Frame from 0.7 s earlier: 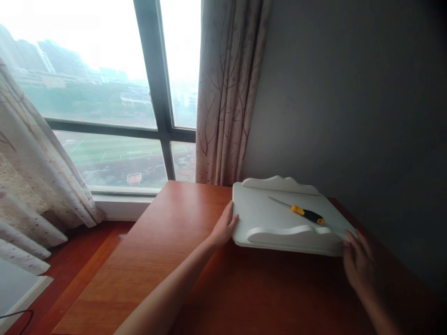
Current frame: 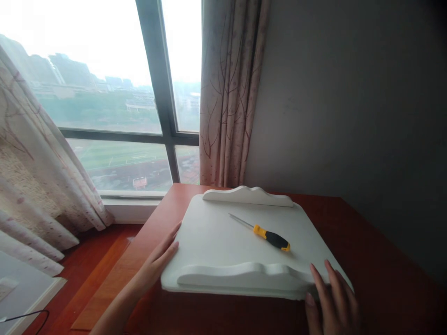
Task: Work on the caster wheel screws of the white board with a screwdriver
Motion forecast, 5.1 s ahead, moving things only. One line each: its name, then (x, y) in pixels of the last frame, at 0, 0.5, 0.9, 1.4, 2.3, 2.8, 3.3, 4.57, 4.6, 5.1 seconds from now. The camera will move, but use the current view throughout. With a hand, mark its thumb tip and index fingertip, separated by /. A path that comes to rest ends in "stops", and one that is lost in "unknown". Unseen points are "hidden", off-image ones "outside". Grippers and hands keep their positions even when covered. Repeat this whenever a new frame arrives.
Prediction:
white board with caster wheels: (248, 240) (239, 245) (240, 247) (240, 247) (240, 247) (240, 247) (240, 247) (238, 250) (238, 250) (237, 238)
yellow and black screwdriver: (261, 232) (255, 234) (256, 237) (290, 242) hidden hidden hidden hidden hidden hidden
left hand: (178, 241)/(182, 225) (166, 246)/(169, 229) (166, 248)/(170, 231) (164, 249)/(167, 231) (166, 248)/(167, 231) (162, 249)/(165, 233) (158, 252)/(162, 234) (169, 234)/(176, 238) (170, 233)/(177, 238) (163, 230)/(169, 229)
right hand: (309, 294)/(313, 268) (304, 264)/(298, 247) (264, 246)/(255, 236) (299, 249)/(291, 242) (338, 273)/(328, 262) (339, 277)/(325, 263) (335, 280)/(324, 264) (315, 245)/(310, 246) (313, 244)/(307, 246) (313, 237)/(307, 233)

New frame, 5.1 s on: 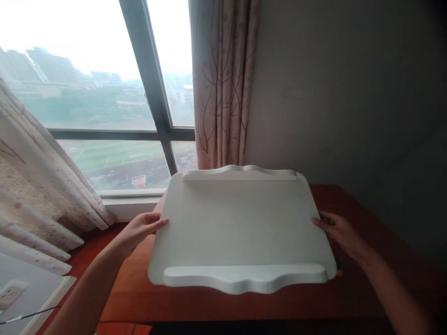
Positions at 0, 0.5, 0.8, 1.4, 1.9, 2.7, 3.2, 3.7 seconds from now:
yellow and black screwdriver: hidden hidden hidden (335, 270) (335, 270) (348, 238) (357, 215) hidden
left hand: (170, 221)/(175, 220) (150, 212)/(160, 203) (160, 214)/(169, 202) (172, 209)/(179, 200) (171, 209)/(178, 200) (174, 270)/(176, 260) (230, 273)/(239, 266) (229, 266)/(238, 268)
right hand: (313, 219)/(307, 217) (314, 218)/(302, 207) (309, 216)/(298, 201) (307, 212)/(293, 200) (305, 213)/(294, 199) (327, 259)/(328, 242) (375, 229)/(388, 220) unknown

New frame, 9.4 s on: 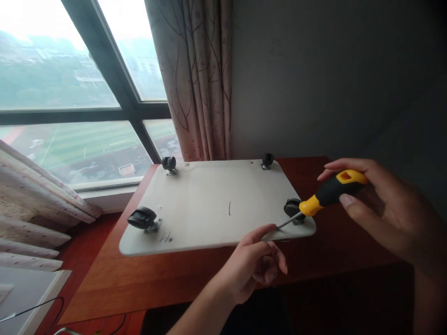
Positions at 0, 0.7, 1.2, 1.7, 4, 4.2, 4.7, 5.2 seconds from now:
yellow and black screwdriver: (311, 206) (312, 208) (309, 207) (312, 207) (329, 216) (326, 220) (324, 213) (314, 190)
left hand: (276, 245)/(276, 227) (273, 247)/(277, 228) (272, 247)/(276, 228) (274, 248)/(276, 227) (231, 269)/(229, 275) (232, 268)/(230, 273) (234, 246)/(222, 269) (235, 234)/(227, 255)
right hand: (335, 193)/(326, 169) (338, 194)/(328, 167) (338, 196)/(328, 166) (325, 193)/(328, 165) (357, 190)/(356, 185) (348, 194)/(348, 190) (349, 193)/(349, 186) (338, 171)/(340, 165)

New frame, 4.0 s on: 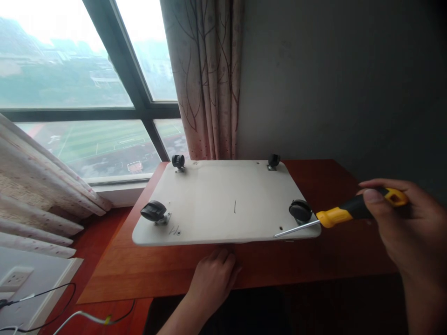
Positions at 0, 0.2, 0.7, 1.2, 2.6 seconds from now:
white board with caster wheels: (226, 197) (226, 197) (227, 195) (226, 189) (221, 187)
yellow and black screwdriver: (335, 217) (331, 221) (329, 215) (320, 191) (274, 139)
left hand: (234, 265)/(232, 271) (236, 263)/(233, 269) (238, 242)/(226, 264) (239, 231)/(231, 251) (211, 237)/(220, 224)
right hand: (364, 192)/(364, 188) (355, 196)/(355, 193) (355, 195)/(356, 189) (346, 173)/(348, 167) (280, 124)/(285, 121)

